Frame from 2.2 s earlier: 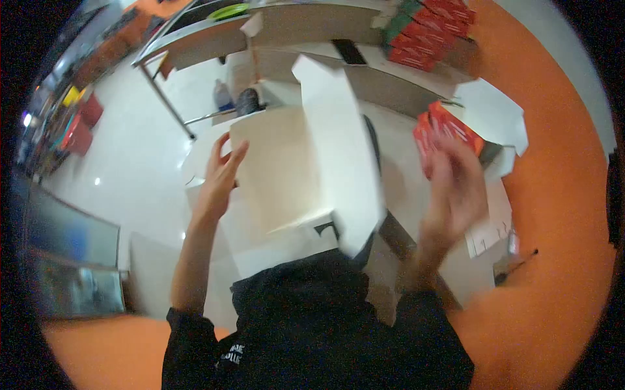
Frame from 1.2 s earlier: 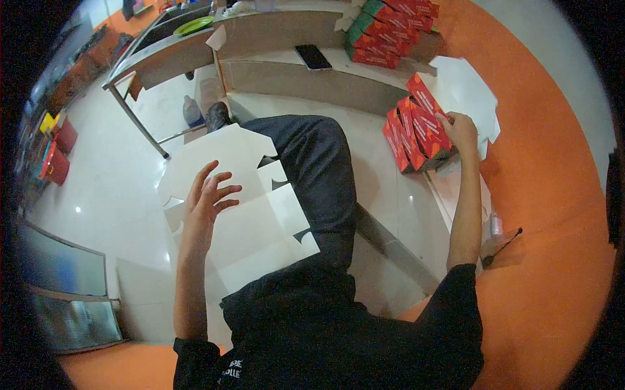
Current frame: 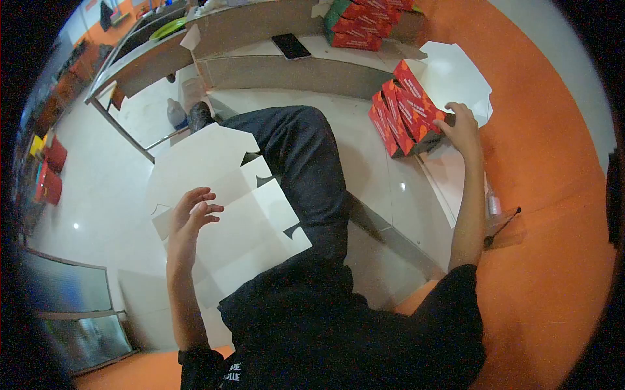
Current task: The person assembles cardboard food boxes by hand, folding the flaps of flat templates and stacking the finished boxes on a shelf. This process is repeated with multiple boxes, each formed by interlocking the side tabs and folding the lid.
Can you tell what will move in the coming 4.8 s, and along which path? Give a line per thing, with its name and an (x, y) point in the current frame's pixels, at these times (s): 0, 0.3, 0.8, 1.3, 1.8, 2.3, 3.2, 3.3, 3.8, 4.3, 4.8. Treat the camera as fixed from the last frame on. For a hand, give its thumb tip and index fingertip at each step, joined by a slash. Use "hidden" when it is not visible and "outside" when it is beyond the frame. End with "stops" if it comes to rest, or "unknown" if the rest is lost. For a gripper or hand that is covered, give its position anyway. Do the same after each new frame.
red and green cardboard food box: (229, 207) (229, 207) (224, 214) (223, 209) (212, 201) (222, 208) (194, 180) (186, 173) (198, 200) (223, 172) (256, 186)
left hand: (204, 198)/(209, 189) (183, 216)/(179, 204) (182, 269)/(164, 256) (184, 267)/(171, 258) (178, 268)/(170, 264) (227, 253)/(213, 249) (207, 188)/(206, 185) (198, 185)/(196, 186) (249, 214)/(236, 215) (262, 240)/(265, 207) (223, 245)/(222, 211)
right hand: (436, 121)/(448, 106) (437, 134)/(448, 122) (288, 215)/(297, 192) (290, 213)/(295, 203) (289, 207)/(277, 206) (257, 215)/(253, 212) (283, 270)/(278, 224) (272, 265)/(270, 227) (263, 223)/(268, 199) (277, 227)/(280, 183) (280, 184)/(287, 154)

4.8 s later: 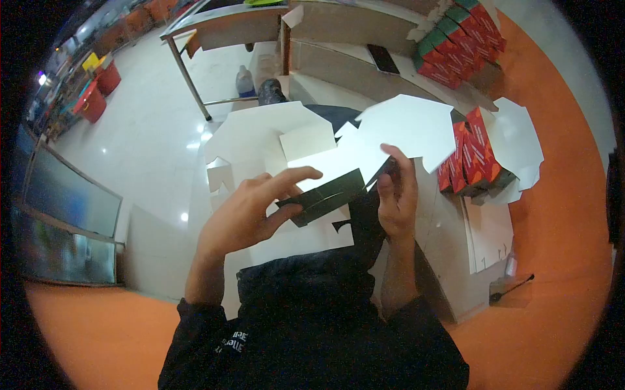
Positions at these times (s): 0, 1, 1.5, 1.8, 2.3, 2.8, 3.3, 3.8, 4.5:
red and green cardboard food box: (347, 171) (338, 167) (376, 154) (302, 134) (325, 167) (332, 173) (303, 132) (308, 153) (343, 177)
left hand: (298, 212)/(314, 180) (301, 199)/(299, 189) (271, 224)/(279, 161) (284, 216)/(281, 198) (316, 205)/(318, 192) (319, 183)/(324, 176) (285, 131)/(286, 111) (310, 154)/(304, 123) (291, 181)/(288, 128)
right hand: (369, 177)/(381, 154) (347, 204)/(355, 177) (378, 192)/(390, 139) (382, 145)/(395, 97) (345, 182)/(345, 158) (350, 180)/(348, 161) (313, 198)/(323, 180) (331, 180)/(336, 150) (362, 175)/(371, 109)

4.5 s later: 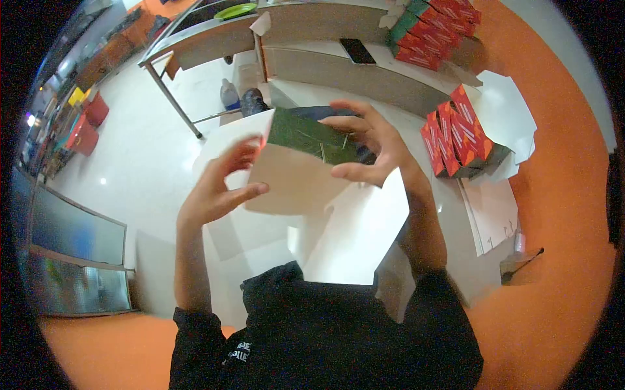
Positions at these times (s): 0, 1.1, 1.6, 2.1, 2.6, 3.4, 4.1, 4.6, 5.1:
red and green cardboard food box: (317, 180) (319, 198) (318, 198) (324, 198) (322, 193) (288, 121) (397, 98) (508, 110) (492, 113)
left hand: (268, 191)/(259, 140) (307, 211)/(299, 180) (307, 215)/(301, 193) (313, 220)/(309, 199) (310, 213)/(301, 186) (208, 113)/(221, 114) (240, 130)/(262, 126) (234, 157)/(245, 153) (224, 161)/(232, 157)
right hand: (333, 176)/(335, 106) (337, 209)/(347, 181) (337, 212)/(345, 183) (335, 209)/(346, 177) (338, 213)/(348, 166) (305, 199)/(309, 158) (405, 163)/(427, 142) (510, 135)/(521, 127) (504, 134)/(515, 123)

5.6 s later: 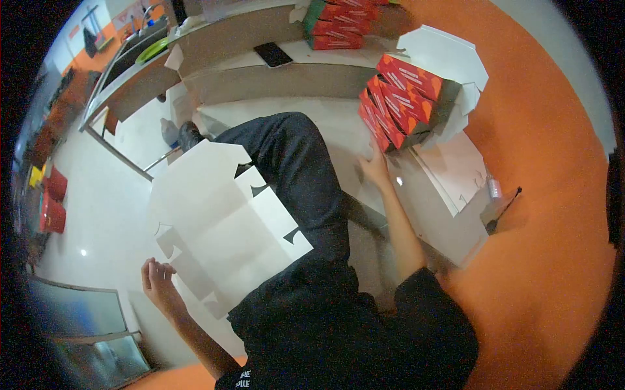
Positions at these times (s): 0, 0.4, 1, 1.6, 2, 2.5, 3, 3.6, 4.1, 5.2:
red and green cardboard food box: (227, 226) (227, 226) (227, 226) (227, 226) (217, 227) (213, 222) (198, 220) (229, 203) (222, 218) (188, 190)
left hand: (151, 264)/(154, 259) (152, 263)/(155, 257) (151, 264)/(154, 258) (169, 267)/(156, 260) (191, 281)/(181, 275) (185, 277)/(177, 274) (180, 279)/(179, 284) (187, 267)/(181, 264) (211, 271)/(203, 258) (209, 201)/(198, 185)
right hand: (356, 155)/(373, 135) (361, 143)/(379, 127) (387, 116)/(406, 102) (347, 134)/(356, 112) (283, 211)/(285, 200) (283, 202)/(286, 195) (275, 206)/(268, 206) (253, 229)/(250, 216) (252, 242)/(246, 230) (262, 252)/(254, 226)

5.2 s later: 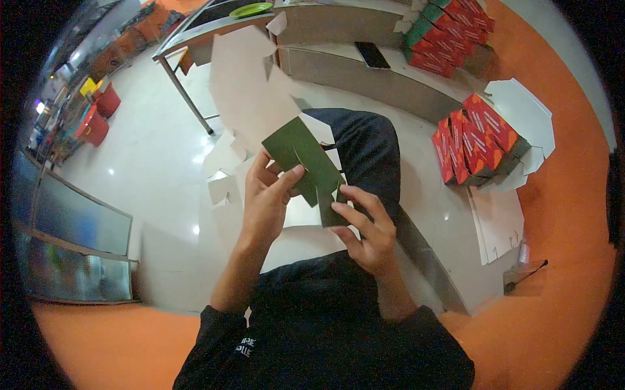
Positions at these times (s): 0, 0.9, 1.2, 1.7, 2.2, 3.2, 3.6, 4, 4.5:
red and green cardboard food box: (278, 146) (312, 140) (329, 181) (334, 183) (318, 183) (322, 143) (292, 161) (310, 172) (315, 168)
left hand: (299, 164)/(291, 145) (316, 215)/(321, 193) (301, 220)/(316, 197) (299, 198)/(293, 177) (302, 206)/(297, 197) (276, 217)/(279, 203) (307, 205)/(296, 191) (302, 186)/(312, 178) (314, 181)/(320, 174)
right hand: (330, 230)/(336, 204) (373, 182)/(373, 165) (365, 184)/(368, 158) (357, 189)/(374, 159) (344, 207)/(350, 185) (399, 158)/(396, 115) (312, 212)/(310, 172) (330, 182)/(330, 160) (345, 178)/(332, 161)

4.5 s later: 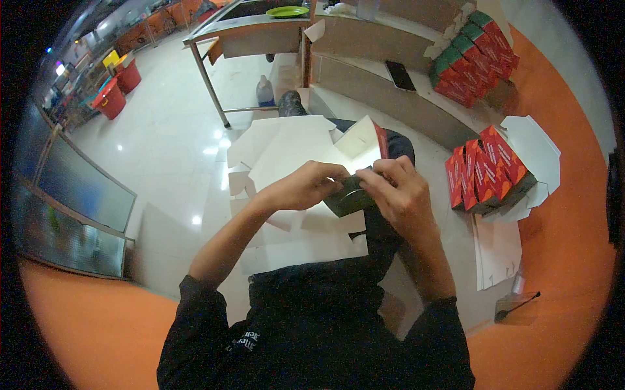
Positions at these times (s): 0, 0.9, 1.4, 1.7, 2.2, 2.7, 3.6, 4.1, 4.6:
red and green cardboard food box: (342, 175) (340, 143) (351, 141) (348, 139) (346, 158) (349, 169) (339, 169) (344, 177) (355, 166)
left hand: (340, 187)/(346, 182) (336, 149)/(341, 124) (340, 138)/(335, 115) (337, 134)/(334, 111) (346, 160)/(347, 141) (355, 181)/(357, 155) (323, 177)/(312, 142) (332, 192)/(321, 157) (356, 214)/(368, 196)
right hand: (372, 189)/(364, 171) (357, 184)/(391, 146) (362, 189)/(367, 161) (364, 184)/(369, 155) (365, 189)/(371, 157) (361, 197)/(380, 170) (455, 187)/(469, 184) (474, 181)/(488, 179) (443, 207)/(467, 166)

